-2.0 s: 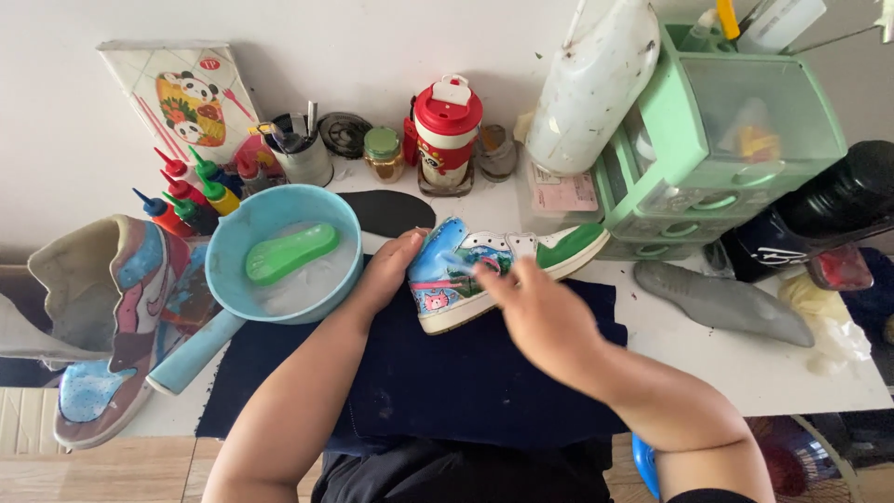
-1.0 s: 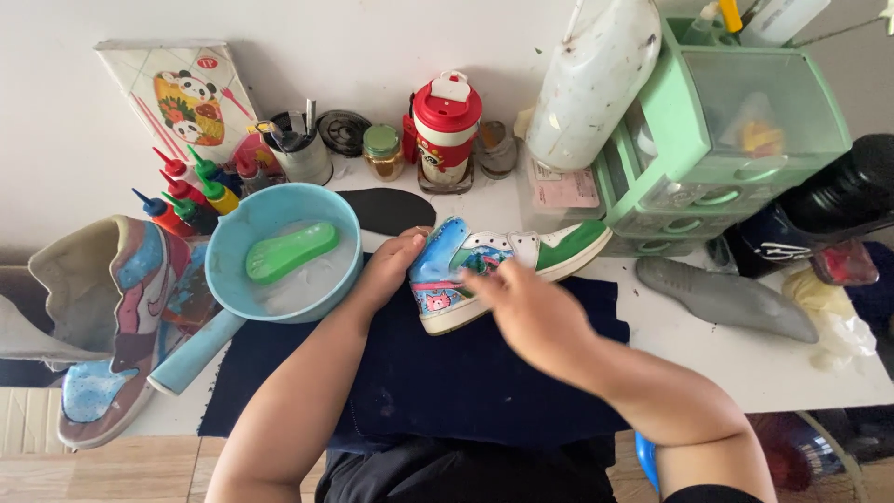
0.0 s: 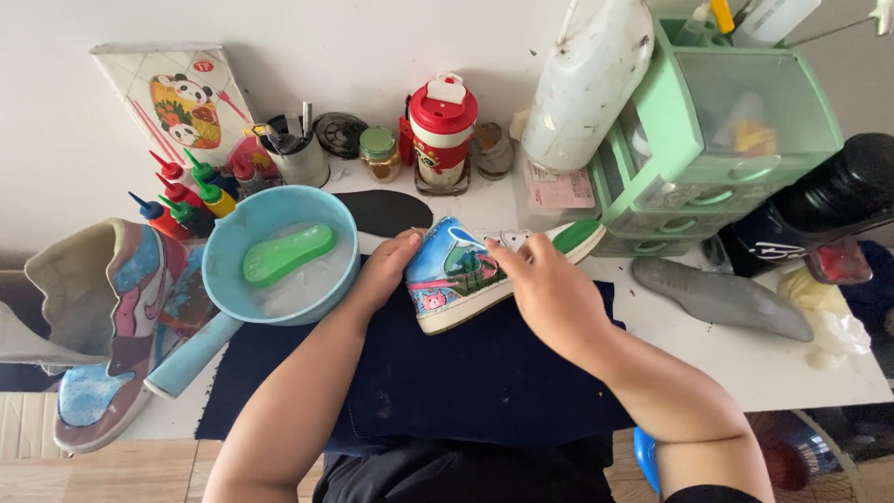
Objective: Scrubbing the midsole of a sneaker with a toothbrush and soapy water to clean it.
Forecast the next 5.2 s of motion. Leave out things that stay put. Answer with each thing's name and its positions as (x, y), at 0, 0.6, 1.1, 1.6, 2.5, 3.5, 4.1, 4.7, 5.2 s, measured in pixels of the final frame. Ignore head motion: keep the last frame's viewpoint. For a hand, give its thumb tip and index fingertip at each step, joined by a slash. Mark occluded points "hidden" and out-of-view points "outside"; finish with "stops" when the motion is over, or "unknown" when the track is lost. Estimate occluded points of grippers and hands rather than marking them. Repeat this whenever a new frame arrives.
blue and white toothbrush: (490, 249) (458, 294) (452, 312) (464, 298) (478, 279) (493, 249) (477, 264) (480, 264) (440, 317)
right hand: (524, 276)/(491, 249) (492, 313)/(454, 293) (488, 327)/(454, 318) (504, 318)/(464, 300) (506, 301)/(482, 285) (516, 273)/(495, 256) (506, 289)/(481, 270) (506, 287)/(482, 272) (453, 322)/(442, 309)

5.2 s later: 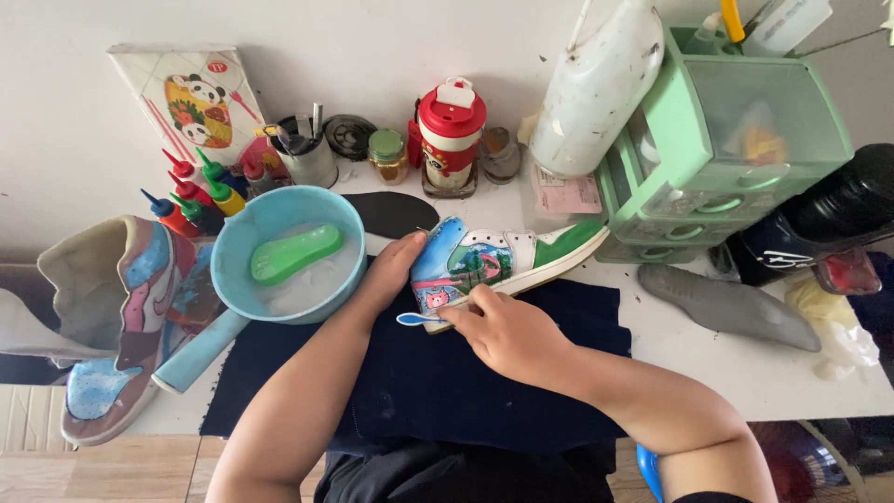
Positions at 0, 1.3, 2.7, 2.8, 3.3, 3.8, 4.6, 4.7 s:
blue and white toothbrush: (446, 320) (460, 277) (516, 272) (518, 269) (495, 294) (490, 296) (517, 287) (535, 275)
right hand: (459, 325)/(447, 312) (486, 293)/(461, 278) (537, 294)/(510, 275) (539, 290)/(516, 271) (500, 302)/(521, 310) (515, 316)/(484, 295) (534, 300)/(513, 288) (555, 288)/(535, 281)

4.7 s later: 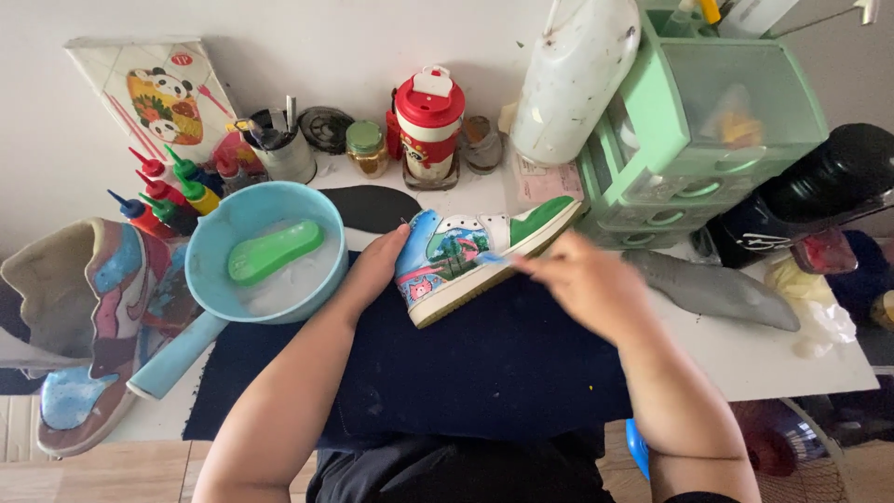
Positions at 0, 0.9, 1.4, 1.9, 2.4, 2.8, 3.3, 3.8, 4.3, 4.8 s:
blue and white toothbrush: (520, 264) (511, 265) (505, 258) (522, 241) (514, 247) (492, 250) (486, 275) (486, 324) (514, 335) (500, 336)
right hand: (540, 277)/(520, 270) (530, 279)/(509, 271) (530, 280)/(504, 263) (538, 265)/(525, 250) (541, 275)/(510, 251) (522, 273)/(491, 249) (503, 306)/(479, 284) (488, 331)/(468, 294) (512, 329)/(497, 322) (499, 336)/(482, 327)

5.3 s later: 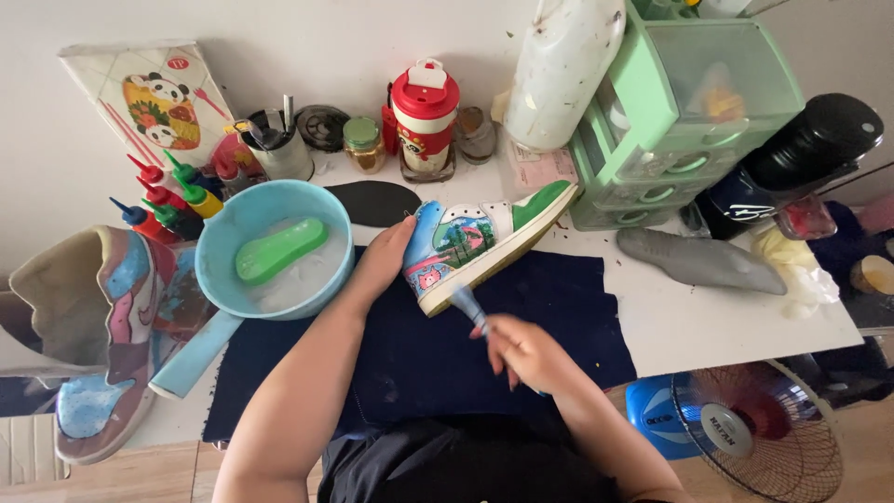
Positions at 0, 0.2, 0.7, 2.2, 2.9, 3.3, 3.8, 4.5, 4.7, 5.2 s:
blue and white toothbrush: (492, 334) (489, 333) (497, 325) (480, 340) (490, 316) (515, 287) (496, 296) (532, 207) (514, 239) (530, 218)
right hand: (494, 338)/(477, 331) (494, 335)/(479, 328) (501, 327)/(487, 320) (486, 343)/(469, 333) (496, 325)/(486, 313) (520, 298)/(515, 295) (500, 312)/(494, 313) (547, 230)/(532, 204) (543, 257)/(510, 235) (547, 241)/(532, 235)

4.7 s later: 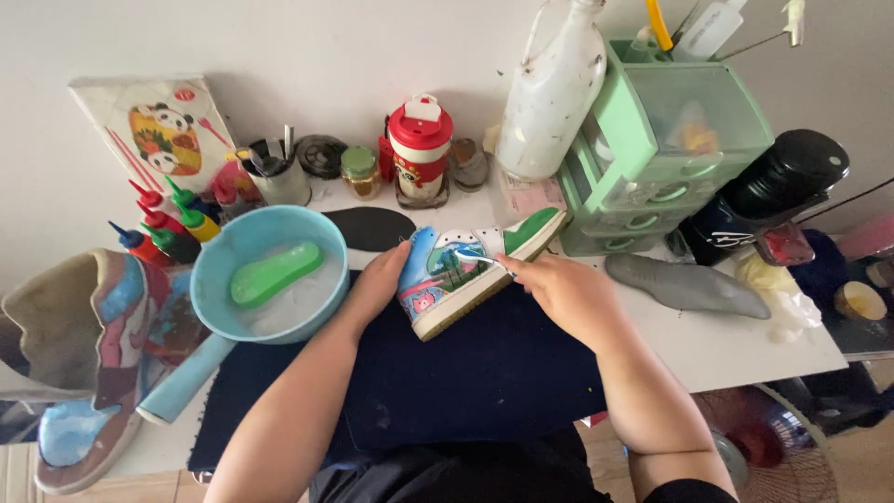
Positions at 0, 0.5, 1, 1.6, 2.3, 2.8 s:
blue and white toothbrush: (504, 265) (520, 245) (525, 243) (470, 276) (496, 267) (513, 248)
right hand: (533, 283)/(501, 262) (537, 268)/(522, 262) (544, 267)/(527, 256) (499, 296)/(472, 277) (511, 290)/(488, 275) (526, 272)/(504, 257)

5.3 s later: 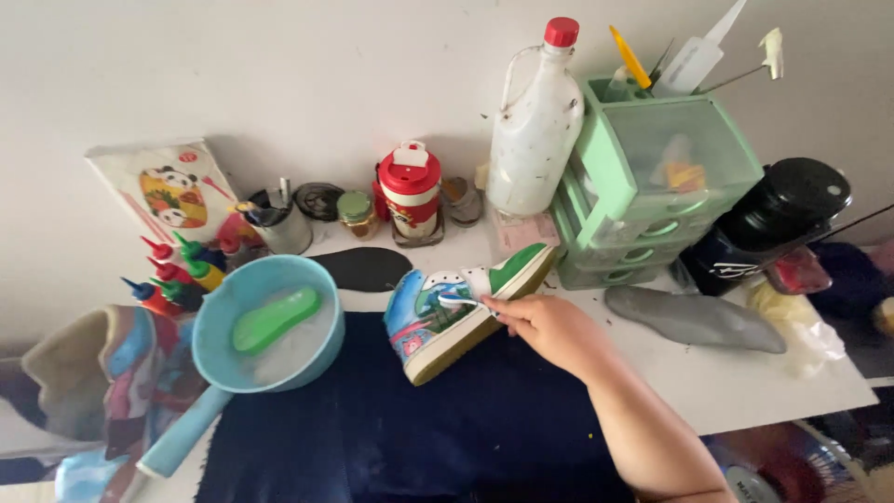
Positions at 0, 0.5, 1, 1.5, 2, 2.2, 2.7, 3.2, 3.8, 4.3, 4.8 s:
blue, green and white painted sneaker: (460, 310) (460, 310) (460, 310) (463, 305) (463, 303) (461, 305) (461, 305) (463, 306) (467, 327) stops
blue and white toothbrush: (486, 305) (485, 306) (487, 290) (475, 270) (493, 265) (482, 282) (530, 267) (533, 287) (475, 293) (460, 312) (475, 299)
right hand: (502, 316)/(481, 300) (499, 319)/(479, 301) (511, 310)/(485, 286) (496, 287)/(478, 275) (509, 279)/(496, 271) (502, 294)/(490, 294) (548, 274)/(537, 274) (546, 288)/(536, 281) (502, 301)/(482, 287) (484, 316)/(474, 310) (500, 301)/(490, 295)

